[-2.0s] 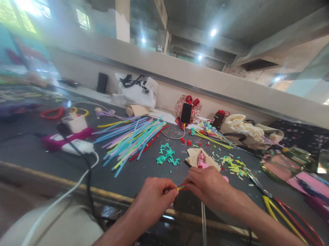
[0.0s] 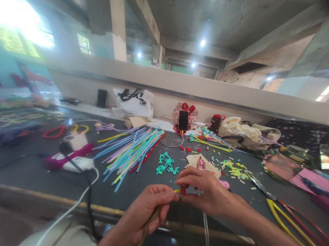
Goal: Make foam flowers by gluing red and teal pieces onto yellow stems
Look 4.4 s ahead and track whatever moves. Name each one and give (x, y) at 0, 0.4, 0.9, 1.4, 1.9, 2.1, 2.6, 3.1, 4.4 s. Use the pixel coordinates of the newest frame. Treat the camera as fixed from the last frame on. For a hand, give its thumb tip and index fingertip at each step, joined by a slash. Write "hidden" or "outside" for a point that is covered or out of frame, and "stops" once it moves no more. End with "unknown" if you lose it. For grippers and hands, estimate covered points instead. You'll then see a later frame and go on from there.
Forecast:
yellow stem with red foam bud: (156, 213) (156, 210) (157, 203) (160, 208) (161, 209) (161, 209) (162, 210) (157, 208) (163, 203)
left hand: (174, 193)/(175, 202) (172, 190)/(174, 198) (171, 185)/(170, 194) (173, 188)/(171, 198) (173, 190)/(173, 200) (174, 190)/(172, 201) (176, 187)/(172, 194) (173, 186)/(169, 191) (164, 179)/(165, 181)
right hand: (184, 201)/(175, 187) (185, 198)/(175, 186) (187, 193)/(180, 168) (175, 197)/(172, 179) (179, 193)/(175, 182) (180, 191)/(176, 184) (181, 189)/(176, 185) (183, 195)/(173, 167) (159, 192)/(160, 199)

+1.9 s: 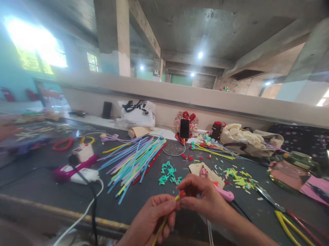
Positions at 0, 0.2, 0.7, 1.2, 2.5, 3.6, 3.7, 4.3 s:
yellow stem with red foam bud: (164, 221) (165, 222) (166, 222) (161, 220) (167, 214) (159, 217) (159, 217) (158, 221)
left hand: (177, 201)/(176, 211) (177, 201)/(175, 213) (179, 197)/(176, 205) (176, 196)/(173, 202) (167, 190)/(168, 192) (170, 195)/(169, 198) (170, 195)/(169, 199) (173, 199)/(171, 204)
right hand: (182, 204)/(179, 193) (183, 201)/(179, 194) (184, 200)/(179, 196) (186, 206)/(176, 177) (163, 203)/(163, 211) (171, 190)/(172, 192) (171, 190)/(172, 193) (173, 193)/(173, 194)

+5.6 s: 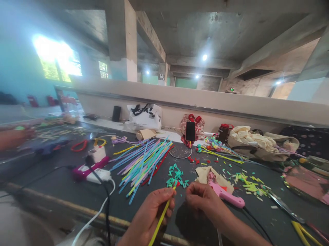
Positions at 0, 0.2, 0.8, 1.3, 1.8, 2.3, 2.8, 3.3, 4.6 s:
left hand: (173, 192)/(175, 196) (172, 192)/(174, 196) (170, 188)/(169, 195) (169, 187)/(169, 194) (170, 187)/(169, 196) (173, 184)/(171, 194) (173, 180)/(171, 189) (173, 175)/(171, 176) (173, 178)/(171, 181)
right hand: (188, 199)/(190, 203) (192, 194)/(198, 205) (196, 203)/(194, 203) (199, 181)/(198, 186) (179, 175)/(182, 176) (187, 178)/(183, 176) (181, 174)/(182, 176) (175, 177)/(178, 182) (175, 180)/(177, 183)

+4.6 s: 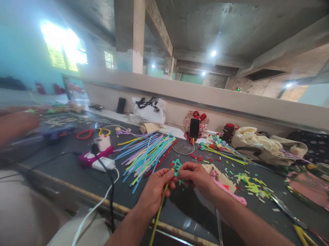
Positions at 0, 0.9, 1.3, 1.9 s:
left hand: (176, 172)/(174, 175) (172, 175)/(170, 181) (174, 176)/(172, 179) (175, 179)/(173, 186)
right hand: (178, 175)/(180, 177) (177, 174)/(178, 176) (177, 178)/(178, 179) (203, 175)/(203, 182)

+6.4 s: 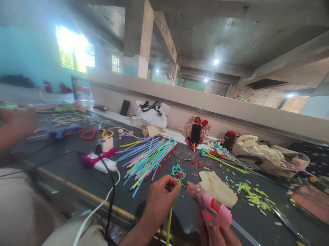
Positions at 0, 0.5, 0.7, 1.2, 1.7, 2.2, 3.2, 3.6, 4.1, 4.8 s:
yellow stem with red foam bud: (171, 210) (171, 210) (171, 210) (166, 207) (173, 212) (163, 223) (175, 206) (192, 212) (193, 213) (188, 199)
small teal foam piece: hidden hidden hidden (196, 197) (197, 198) (196, 196) (194, 208) (196, 212) (196, 213) (196, 200)
left hand: (179, 186)/(178, 191) (179, 187)/(179, 192) (179, 186)/(178, 192) (178, 182)/(174, 188) (185, 191)/(181, 196) (186, 195)/(184, 200) (188, 210)/(191, 218) (187, 214)/(189, 222) (189, 215)/(190, 223) (190, 202)/(188, 208)

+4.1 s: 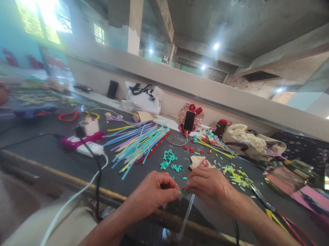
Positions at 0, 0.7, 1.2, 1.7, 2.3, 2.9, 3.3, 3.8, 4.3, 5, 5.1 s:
yellow stem with red foam bud: (181, 192) (178, 181) (175, 174) (169, 200) (171, 200) (170, 201) (166, 198) (162, 200) (160, 202) stops
small teal foam piece: (184, 192) (185, 181) (177, 177) (172, 175) (171, 170) (170, 174) (170, 173) (172, 175) (174, 176) stops
left hand: (177, 194)/(178, 201) (179, 183)/(177, 188) (178, 181)/(173, 181) (180, 180)/(171, 181) (177, 181)/(174, 188) (178, 183)/(172, 186) (177, 180)/(169, 183) (177, 179)/(166, 184) (172, 181)/(170, 187) (174, 181)/(170, 189) (174, 183)/(170, 188)
right hand: (191, 188)/(189, 194) (199, 185)/(194, 179) (181, 185)/(180, 187) (183, 185)/(181, 186) (184, 185)/(187, 189) (185, 190)/(189, 190) (179, 180)/(178, 180) (180, 179)/(176, 180) (175, 180)/(172, 174) stops

